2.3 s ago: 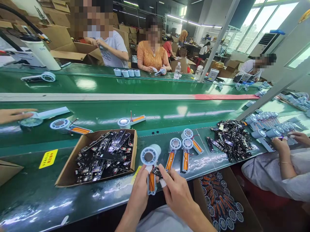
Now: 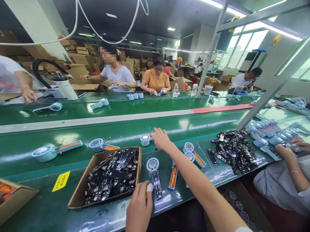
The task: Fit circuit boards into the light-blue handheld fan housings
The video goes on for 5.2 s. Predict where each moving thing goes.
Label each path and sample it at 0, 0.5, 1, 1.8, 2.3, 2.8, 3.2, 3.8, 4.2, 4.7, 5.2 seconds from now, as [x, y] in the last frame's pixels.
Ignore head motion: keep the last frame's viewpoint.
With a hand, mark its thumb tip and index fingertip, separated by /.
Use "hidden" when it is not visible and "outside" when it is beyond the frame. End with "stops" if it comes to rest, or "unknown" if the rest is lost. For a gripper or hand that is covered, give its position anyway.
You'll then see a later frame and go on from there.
light-blue fan housing: [150, 138] [177, 128] [206, 157] stops
light-blue fan housing: [174, 171] [174, 171] [174, 171] [177, 168] [179, 170] [178, 170] [177, 178] [177, 179] [177, 179] stops
black circuit board: hidden hidden hidden hidden hidden [162, 191] [167, 190] [166, 182] [164, 182] [165, 183] [169, 183]
left hand: [148, 188]/[151, 184] [141, 197]/[141, 188] unknown
right hand: [157, 143]/[154, 142] [179, 137]/[175, 136] [205, 167]/[199, 161] [184, 180]/[176, 179] [180, 179]/[179, 175] [184, 178]/[178, 179] [181, 182]/[180, 185] [175, 182]/[173, 181] [176, 184]/[170, 179] [178, 181]/[172, 181] [176, 180]/[173, 183]

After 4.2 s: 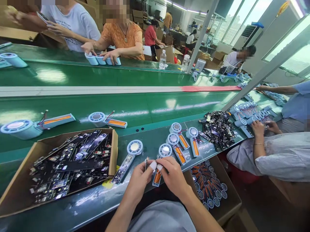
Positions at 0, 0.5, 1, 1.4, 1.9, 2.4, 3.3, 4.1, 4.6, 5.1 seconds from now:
black circuit board: [146, 165] [148, 165] [152, 165] [153, 165] [155, 167] [153, 165] [153, 165] [149, 170] [145, 168] [147, 168]
left hand: [158, 162]/[156, 165] [153, 167]/[152, 171] [153, 167]/[157, 169] [150, 170]/[156, 171] [152, 170]/[155, 176] [152, 168]/[155, 173] [150, 169]/[157, 171] [147, 170]/[153, 171] [144, 173]/[149, 158] [146, 171]/[148, 157]
right hand: [160, 166]/[153, 161] [163, 162]/[156, 163] [160, 162]/[157, 165] [160, 162]/[155, 164] [160, 163]/[156, 166] [159, 164]/[153, 163] [158, 165]/[155, 166] [165, 160]/[160, 158] [159, 172]/[153, 175] [160, 170]/[151, 167]

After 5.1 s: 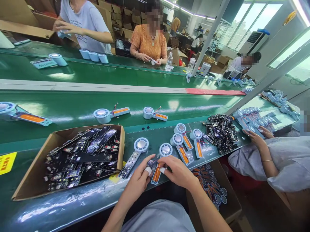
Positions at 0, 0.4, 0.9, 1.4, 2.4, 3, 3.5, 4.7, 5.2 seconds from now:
black circuit board: [151, 166] [150, 168] [153, 168] [154, 167] [147, 170] [151, 169] [150, 171] [158, 171] [148, 167]
left hand: [151, 168]/[153, 155] [149, 175]/[160, 166] [152, 173]/[152, 166] [154, 171]/[155, 166] [152, 170]/[157, 165] [146, 173]/[151, 159] [145, 178]/[157, 169] [153, 170]/[159, 161] [154, 165]/[160, 161]
right hand: [164, 169]/[156, 165] [165, 162]/[159, 163] [163, 165]/[157, 167] [163, 163]/[158, 165] [161, 162]/[155, 161] [170, 160]/[163, 156] [162, 159]/[162, 156] [163, 161]/[157, 162] [162, 159]/[158, 160]

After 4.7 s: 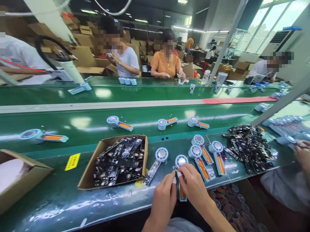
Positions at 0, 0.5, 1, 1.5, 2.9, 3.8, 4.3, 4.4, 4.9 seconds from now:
light-blue fan housing: [182, 173] [182, 173] [183, 173] [181, 172] [175, 170] [179, 170] [179, 168] [178, 166] [182, 164]
black circuit board: [177, 183] [167, 178] [170, 178] [188, 191] [185, 174] [183, 178] [186, 177] [183, 174] [183, 167]
left hand: [172, 181]/[177, 173] [173, 176]/[178, 173] [175, 177]/[180, 175] [172, 177]/[176, 170] [175, 172]/[174, 166] [181, 177]/[177, 168] [176, 172]/[175, 164] [177, 172]/[175, 163] [181, 169]/[181, 163]
right hand: [181, 173]/[175, 174] [180, 171]/[177, 171] [179, 171]/[178, 175] [180, 174]/[178, 175] [190, 175]/[187, 168] [183, 176]/[186, 188] [186, 184]/[183, 168] [186, 184]/[182, 166] [187, 186]/[187, 165]

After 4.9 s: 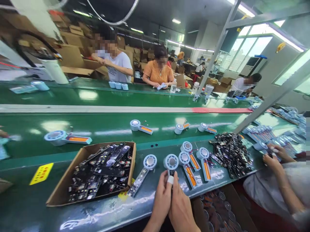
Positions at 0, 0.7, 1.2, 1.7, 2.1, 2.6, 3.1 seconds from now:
light-blue fan housing: [145, 171] [152, 170] [157, 172] [158, 172] [159, 172] [159, 167] [160, 165]
black circuit board: [138, 182] [150, 177] [154, 180] [155, 181] [156, 183] [157, 176] [158, 174]
light-blue fan housing: [171, 171] [171, 165] [172, 166] [173, 165] stops
left hand: [169, 176]/[169, 170] [148, 184]/[152, 173] [150, 194]/[156, 183] [153, 193]/[154, 180] [154, 190]/[157, 175] [156, 185]/[156, 172] [158, 181]/[157, 171]
right hand: [175, 194]/[175, 172] [174, 181]/[173, 170] stops

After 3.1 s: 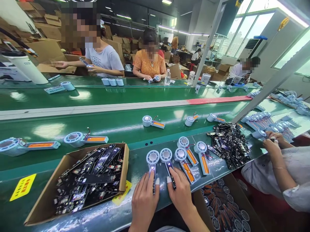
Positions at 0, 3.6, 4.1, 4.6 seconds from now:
light-blue fan housing: [153, 167] [187, 114] stops
light-blue fan housing: [168, 164] [194, 114] stops
bunch of light-blue fan housings: hidden [71, 131] [102, 115] [156, 180]
left hand: [154, 182]/[153, 171] outside [146, 172]/[146, 164] [145, 202]/[144, 187]
right hand: [173, 179]/[168, 168] [73, 142]/[87, 129] [103, 128]/[113, 126] [160, 202]/[165, 179]

